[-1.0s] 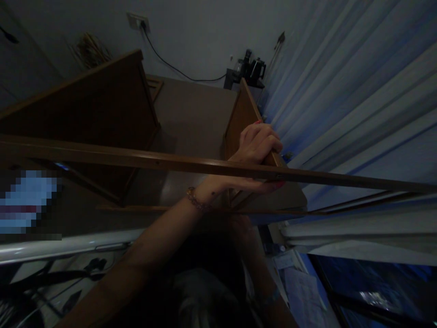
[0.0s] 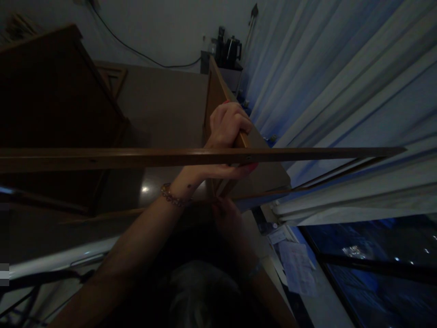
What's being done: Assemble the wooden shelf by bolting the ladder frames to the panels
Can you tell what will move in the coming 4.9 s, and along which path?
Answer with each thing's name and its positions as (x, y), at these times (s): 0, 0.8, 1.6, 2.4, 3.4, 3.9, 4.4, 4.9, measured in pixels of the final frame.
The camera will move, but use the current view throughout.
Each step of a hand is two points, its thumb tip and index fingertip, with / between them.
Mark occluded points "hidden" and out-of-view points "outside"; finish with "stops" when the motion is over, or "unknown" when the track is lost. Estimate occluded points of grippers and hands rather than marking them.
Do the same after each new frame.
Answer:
wooden ladder frame: (181, 157) (183, 157) (182, 156) (191, 159) (191, 163) (191, 163) (183, 160) (184, 161)
left hand: (247, 151)/(246, 132) (259, 166)/(251, 137) (258, 166)/(250, 137) (255, 144)/(250, 133) (262, 167)/(256, 134) (262, 157)/(256, 134) (259, 159)/(252, 138) (257, 152)/(252, 137)
right hand: (215, 206)/(212, 202) (215, 208)/(225, 210) (216, 204)/(214, 206) (218, 207)/(213, 206) (217, 207)/(217, 207) (212, 214)/(209, 213) (215, 216)/(207, 213) (220, 207)/(226, 203)

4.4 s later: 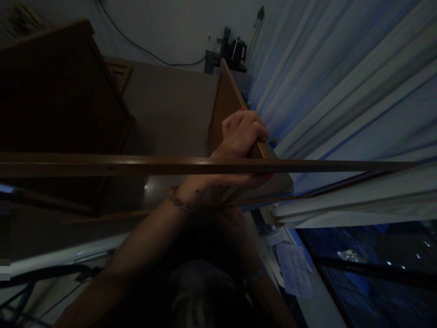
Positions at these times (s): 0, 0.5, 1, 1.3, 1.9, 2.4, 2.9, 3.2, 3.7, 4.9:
left hand: (272, 167)/(265, 146) (269, 161)/(265, 146) (271, 157)/(266, 142) (274, 162)/(266, 144) (274, 160)/(266, 143) (276, 161)/(265, 144) (274, 165)/(265, 142) (269, 165)/(265, 142) (273, 162)/(266, 141) (275, 165)/(267, 142)
right hand: (219, 220)/(211, 216) (224, 211)/(230, 207) (222, 211)/(226, 219) (222, 209)/(218, 219) (218, 210)/(223, 209) (217, 217)/(214, 217) (219, 216)/(213, 214) (226, 210)/(228, 206) (225, 212)/(227, 211) (223, 213)/(222, 210)

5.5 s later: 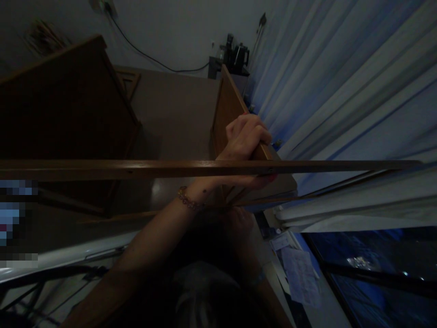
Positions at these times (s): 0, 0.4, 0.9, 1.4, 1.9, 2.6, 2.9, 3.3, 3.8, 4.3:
left hand: (275, 166)/(268, 145) (277, 170)/(268, 145) (276, 171)/(269, 146) (278, 171)/(270, 144) (279, 178)/(270, 144) (278, 174)/(272, 145) (274, 179)/(268, 144) (277, 173)/(269, 144) (281, 176)/(268, 145) (278, 173)/(268, 147)
right hand: (224, 213)/(227, 218) (224, 212)/(226, 212) (223, 212)/(225, 215) (230, 209)/(227, 213) (234, 209)/(227, 214) (234, 207)/(227, 219) (236, 206)/(226, 218) (234, 206)/(231, 216) (235, 207)/(231, 219) (238, 208)/(229, 214)

